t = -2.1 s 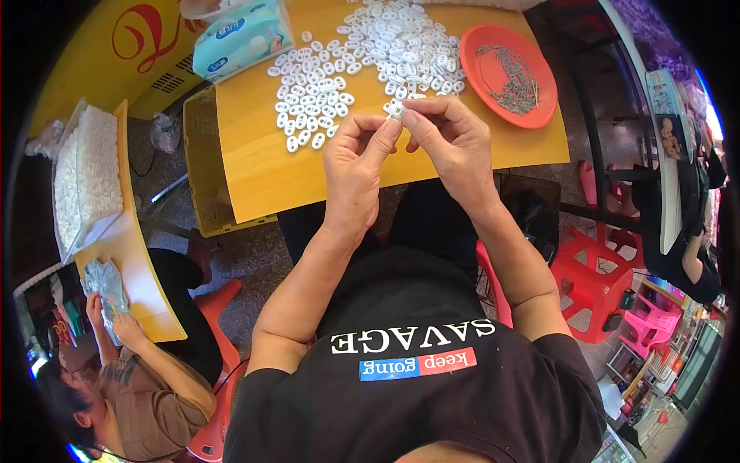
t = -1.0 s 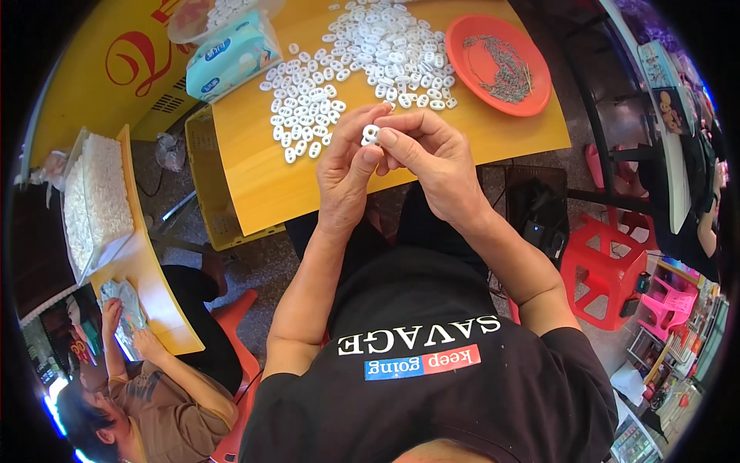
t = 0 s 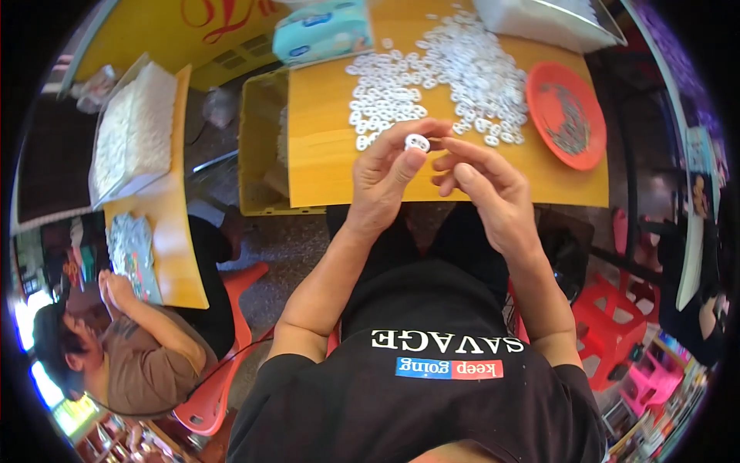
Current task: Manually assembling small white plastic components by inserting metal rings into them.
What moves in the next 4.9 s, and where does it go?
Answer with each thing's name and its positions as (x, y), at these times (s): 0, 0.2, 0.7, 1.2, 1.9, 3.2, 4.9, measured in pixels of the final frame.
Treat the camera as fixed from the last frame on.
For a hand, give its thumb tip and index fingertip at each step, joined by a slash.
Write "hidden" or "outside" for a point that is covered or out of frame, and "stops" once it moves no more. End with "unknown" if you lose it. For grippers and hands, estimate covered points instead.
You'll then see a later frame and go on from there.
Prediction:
white oval plastic component: (416, 144) (273, 113) hidden hidden hidden hidden hidden
white oval plastic piece: (459, 128) (459, 128) (459, 128) (458, 127) (455, 143) (470, 157) (466, 155)
left hand: (419, 151)/(426, 118) (280, 112)/(277, 97) (310, 119)/(292, 95) (424, 162)/(426, 141) (440, 162)/(448, 141) (454, 160)/(456, 151) (464, 157)/(462, 154)
right hand: (463, 169)/(445, 147) (496, 154)/(482, 140) (502, 145)/(504, 138) (463, 132)/(463, 124) (455, 147)/(452, 132) (541, 112)/(542, 108) (477, 145)/(473, 147)

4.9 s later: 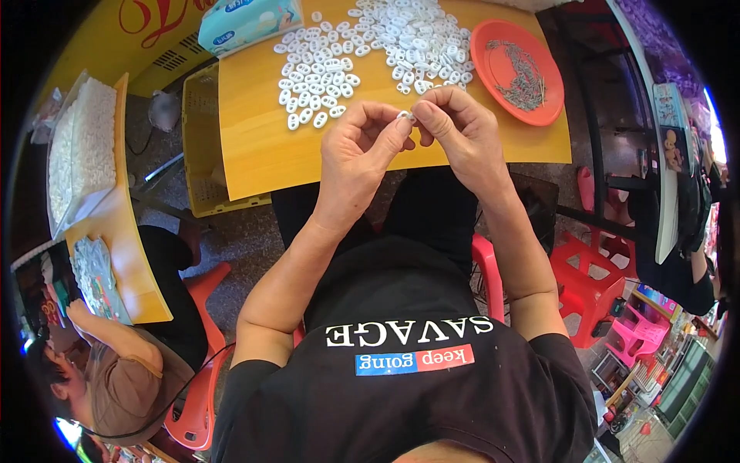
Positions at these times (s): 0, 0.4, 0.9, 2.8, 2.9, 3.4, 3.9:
small metal ring spring: (410, 115) (411, 117) (408, 120) (400, 125) (399, 125) (404, 123) (409, 116)
right hand: (419, 107)/(417, 111) (419, 112)/(421, 114) (420, 113)/(414, 116) (424, 110)/(431, 104) (419, 114)/(427, 109) (428, 104)/(416, 94) (436, 107)/(419, 94)

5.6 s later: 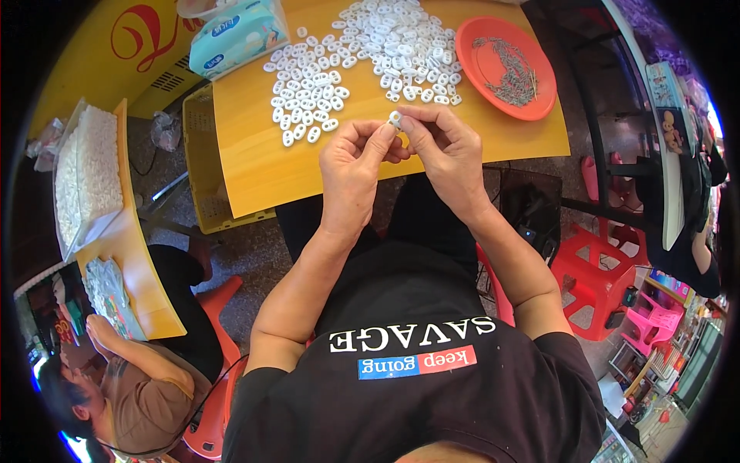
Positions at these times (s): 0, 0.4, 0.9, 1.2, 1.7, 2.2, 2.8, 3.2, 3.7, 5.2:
white oval plastic piece: (393, 120) (388, 135) (365, 161) (351, 158) hidden hidden hidden hidden hidden hidden
white oval plastic piece: (395, 117) (390, 133) (365, 160) (351, 157) hidden hidden hidden hidden hidden hidden
white oval plastic piece: (392, 96) (392, 96) (392, 96) (392, 96) (390, 95) (381, 118) (403, 114) (404, 123) (412, 126) (399, 129)
left hand: (389, 127)/(391, 128) (383, 139)/(385, 119) (370, 166)/(384, 153) (358, 161)/(367, 147) (198, 137)/(178, 129) (337, 138)/(338, 119) (396, 123)/(400, 115) (400, 132)/(399, 118) (402, 137)/(405, 121) (393, 135)/(397, 122)
right hand: (408, 122)/(402, 110) (407, 128)/(397, 113) (381, 159)/(386, 116) (367, 156)/(365, 117) (402, 108)/(404, 103) (392, 121)/(391, 116) (416, 115)/(408, 104) (413, 125)/(409, 114) (428, 126)/(431, 116) (496, 60)/(496, 55)

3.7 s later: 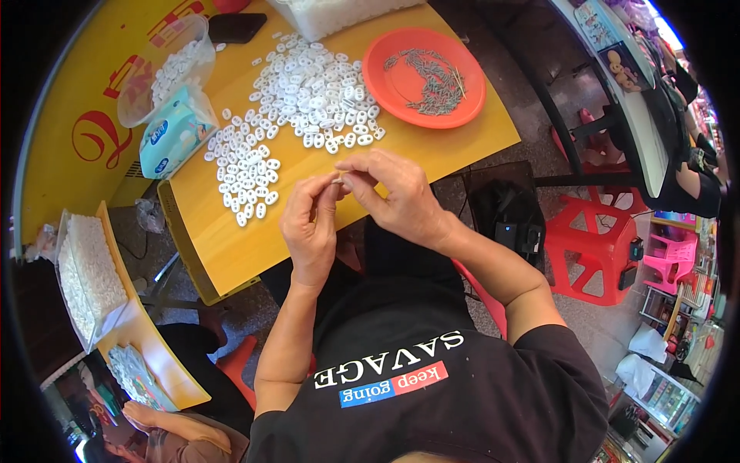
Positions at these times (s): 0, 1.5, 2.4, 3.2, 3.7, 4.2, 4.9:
white oval plastic piece: (338, 181) (331, 184) (332, 185) (324, 185) (325, 181) (325, 183) (325, 191)
small metal ring spring: hidden hidden hidden hidden hidden (340, 160) (332, 182)
left hand: (336, 190)/(333, 175) (328, 190)/(328, 176) (329, 191)/(330, 176) (322, 190)/(325, 177) (322, 183)/(325, 175) (323, 187)/(329, 182) (327, 194)/(330, 190)
right hand: (352, 175)/(350, 165) (414, 73)/(414, 67) (417, 71)/(417, 66) (419, 80)/(419, 74) (411, 69)/(414, 64) (350, 156)/(342, 154) (337, 174)/(333, 177)

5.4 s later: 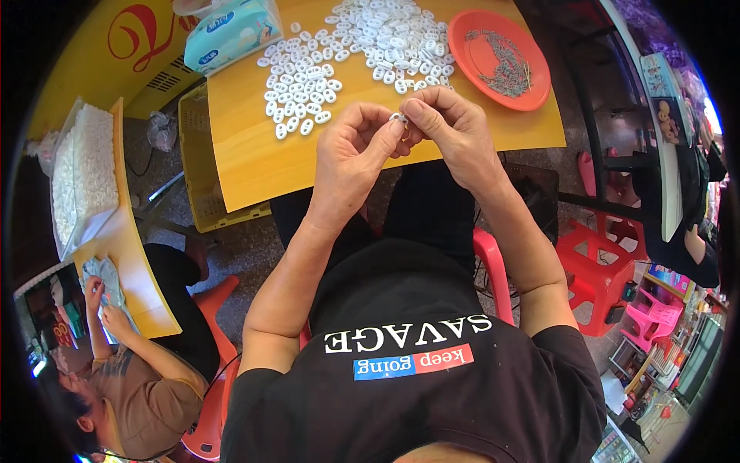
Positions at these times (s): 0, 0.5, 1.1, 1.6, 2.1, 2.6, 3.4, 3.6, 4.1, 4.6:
white oval plastic piece: (398, 118) (393, 120) (388, 119) (391, 119) (392, 118) (395, 130) (376, 117) (374, 116) (351, 116) (362, 116)
white oval plastic piece: (400, 86) (400, 86) (400, 86) (400, 86) (400, 86) (400, 86) (400, 91) (387, 100) (376, 106) (385, 98)
small metal ring spring: (401, 116) (396, 118) (395, 119) (395, 120) hidden hidden (382, 116) (378, 115) (356, 115) (368, 114)
left hand: (398, 122)/(398, 122) (396, 123)/(393, 127) (390, 122)/(392, 125) (388, 121)/(393, 124) (390, 121)/(391, 124) (393, 135)/(393, 135) (370, 119)/(373, 121) (369, 117)/(372, 120) (346, 119)/(349, 120) (357, 117)/(361, 120)
right hand: (412, 106)/(403, 109) (406, 110)/(402, 115) (397, 114)/(394, 120) (405, 114)/(399, 113) (400, 115)/(403, 121) (403, 129)/(406, 130) (426, 91)/(406, 81) (408, 99)/(396, 91) (386, 111)/(389, 104) (392, 99)/(390, 93)

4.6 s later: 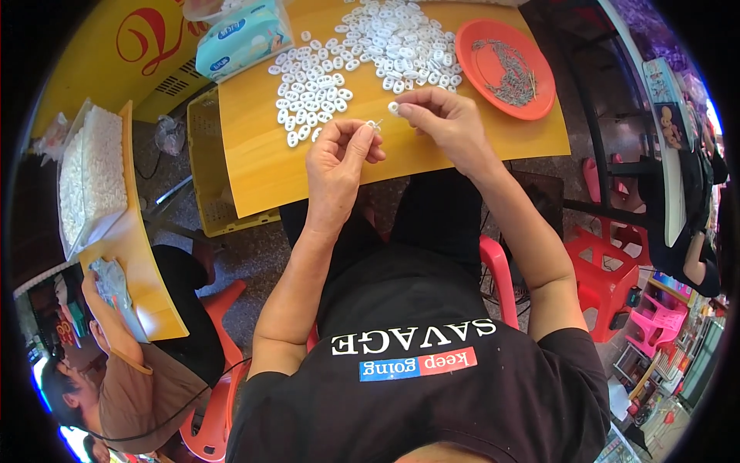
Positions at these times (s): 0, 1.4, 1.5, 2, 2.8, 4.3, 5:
white oval plastic piece: (372, 125) (393, 114) (394, 115) (373, 147) (184, 161) hidden hidden
white oval plastic piece: (394, 108) (396, 111) (396, 111) (374, 145) (184, 161) hidden hidden
white oval plastic piece: hidden (414, 93) (414, 93) (414, 93) (412, 95) (407, 132) (409, 133)
left hand: (367, 127)/(371, 129) (389, 120)/(391, 120) (388, 120)/(391, 119) (375, 149)/(398, 135) (194, 144)/(188, 139) (400, 136)/(402, 126) (400, 140)/(403, 129)
right hand: (401, 109)/(398, 102) (407, 116)/(405, 111) (407, 116)/(405, 110) (391, 142)/(387, 106) (422, 100)/(423, 93) (413, 130)/(409, 151) (513, 74)/(514, 68)

